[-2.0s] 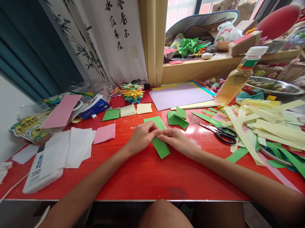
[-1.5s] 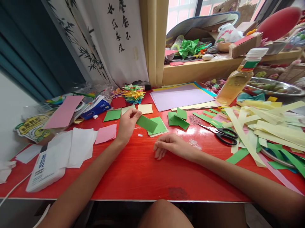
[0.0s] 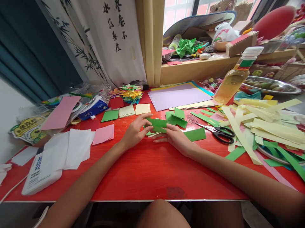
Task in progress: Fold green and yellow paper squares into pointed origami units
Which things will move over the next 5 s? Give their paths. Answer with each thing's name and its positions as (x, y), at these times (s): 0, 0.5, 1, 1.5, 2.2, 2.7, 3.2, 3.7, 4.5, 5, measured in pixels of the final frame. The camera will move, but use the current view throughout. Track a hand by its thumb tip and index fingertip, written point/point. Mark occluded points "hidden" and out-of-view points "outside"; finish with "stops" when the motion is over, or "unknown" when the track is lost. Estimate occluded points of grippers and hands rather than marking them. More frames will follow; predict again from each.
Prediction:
green paper square: (156, 125) (156, 126) (156, 126) (157, 126) (160, 139) (153, 138) (171, 139) stops
left hand: (152, 126)/(152, 129) (155, 127)/(155, 122) (156, 128)/(156, 122) (156, 129)/(157, 123) (155, 129)/(153, 131) (152, 125)/(150, 129) (152, 122)/(153, 122) (151, 130)/(151, 124) (151, 134)/(150, 127) (151, 133)/(150, 127)
right hand: (161, 127)/(155, 126) (161, 126)/(159, 128) (161, 126)/(160, 129) (161, 126)/(161, 130) (158, 130)/(161, 138) (154, 136)/(157, 144) (149, 159)/(153, 171) (150, 159)/(154, 171) (184, 104)/(182, 113) (187, 111)/(188, 121)

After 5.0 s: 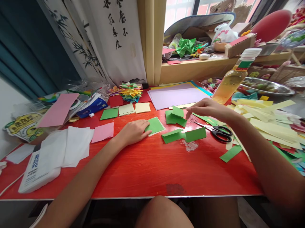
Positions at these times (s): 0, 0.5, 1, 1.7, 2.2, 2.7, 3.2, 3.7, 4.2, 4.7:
green paper square: (155, 126) (155, 126) (155, 125) (139, 117) (136, 113) (110, 113) (109, 114) (109, 114) hidden hidden
pale yellow paper square: hidden hidden hidden (152, 126) (152, 126) (152, 126) (152, 126) (152, 125) (128, 99) (127, 97)
left hand: (150, 132)/(150, 125) (150, 131)/(150, 125) (152, 135)/(150, 125) (133, 120)/(134, 120) (129, 114)/(129, 114) (99, 116)/(107, 112) (154, 134)/(153, 124) (146, 128)/(149, 126) (122, 104)/(124, 98) (118, 105)/(123, 95)
right hand: (187, 110)/(187, 120) (181, 117)/(181, 124) (173, 124)/(179, 133) (165, 128)/(170, 135) (164, 130)/(166, 135) (165, 129)/(167, 135) (160, 140)/(165, 140) (152, 161)/(155, 162) (153, 161)/(151, 160) (153, 161)/(149, 160)

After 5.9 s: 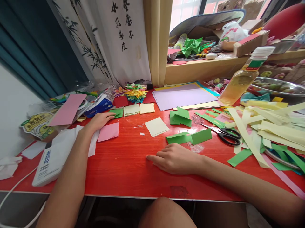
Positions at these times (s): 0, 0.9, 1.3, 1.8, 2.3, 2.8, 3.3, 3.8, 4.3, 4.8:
green paper square: (117, 113) (164, 133) (163, 128) stops
left hand: (113, 116)/(116, 114) (161, 138)/(161, 137) (163, 134)/(164, 134) (162, 128)/(162, 121) (162, 130)/(162, 123) (161, 131)/(163, 123) (161, 131)/(165, 122) stops
right hand: (157, 161)/(149, 158) (167, 129)/(164, 127) (167, 127)/(164, 126) (166, 127)/(163, 127) (166, 127)/(163, 128) (166, 126)/(165, 128) (166, 126)/(165, 127) (167, 125)/(162, 126) (167, 125)/(163, 127) (167, 125)/(164, 128)

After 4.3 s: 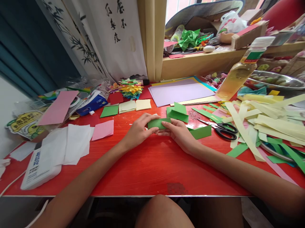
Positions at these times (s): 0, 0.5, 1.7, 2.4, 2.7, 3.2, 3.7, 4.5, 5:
green paper square: (159, 124) (159, 123) (159, 127) (162, 134) (160, 144) (148, 128) (153, 123) (156, 129) (154, 135)
left hand: (158, 129)/(161, 118) (158, 128)/(162, 118) (155, 125)/(160, 122) (156, 123)/(153, 127) (160, 127)/(159, 130) (144, 113)/(143, 118) (145, 112)/(146, 115) (158, 139)/(158, 136) (154, 124)/(155, 127)
right hand: (163, 121)/(159, 124) (163, 122)/(160, 125) (163, 122)/(161, 127) (162, 124)/(162, 132) (157, 131)/(158, 139) (155, 131)/(156, 140) (163, 121)/(158, 118) (163, 122)/(160, 120) (162, 124)/(158, 127)

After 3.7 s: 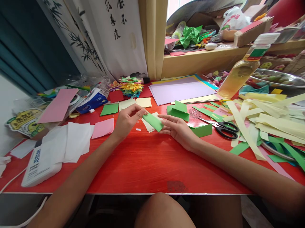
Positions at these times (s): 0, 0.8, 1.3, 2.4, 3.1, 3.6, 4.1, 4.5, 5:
green paper square: (153, 122) (156, 128) (154, 134) (151, 126) (152, 126) (148, 122) (145, 119) (149, 122) (149, 123)
black-handled scissors: (220, 126) (220, 126) (220, 126) hidden (229, 124) (205, 127) (167, 134) stops
left hand: (146, 110)/(147, 113) (159, 137)/(158, 134) (155, 122)/(156, 125) (154, 118)/(154, 118) (154, 118)/(157, 120) (150, 114)/(151, 118) (146, 109)/(147, 114) (150, 112)/(150, 119) (150, 112)/(151, 119)
right hand: (164, 119)/(159, 116) (164, 121)/(160, 118) (162, 123)/(158, 126) unknown

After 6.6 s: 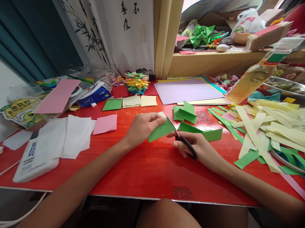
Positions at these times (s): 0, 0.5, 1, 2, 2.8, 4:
green paper square: (162, 130) (155, 122) (160, 124) (139, 119) hidden (132, 123)
pale yellow paper square: (162, 115) (162, 115) (162, 115) (162, 115) (161, 122) (168, 120)
black-handled scissors: (179, 137) (249, 96) (242, 125) stops
left hand: (166, 119)/(165, 126) (156, 114)/(156, 107) (157, 114)/(158, 113) (139, 108)/(140, 111) (153, 122)/(155, 122) (165, 124)/(165, 114)
right hand: (174, 142)/(167, 138) (235, 109)/(245, 93) (244, 110)/(242, 112) (160, 135)/(159, 143) (174, 119)/(167, 130) (174, 120)/(168, 121)

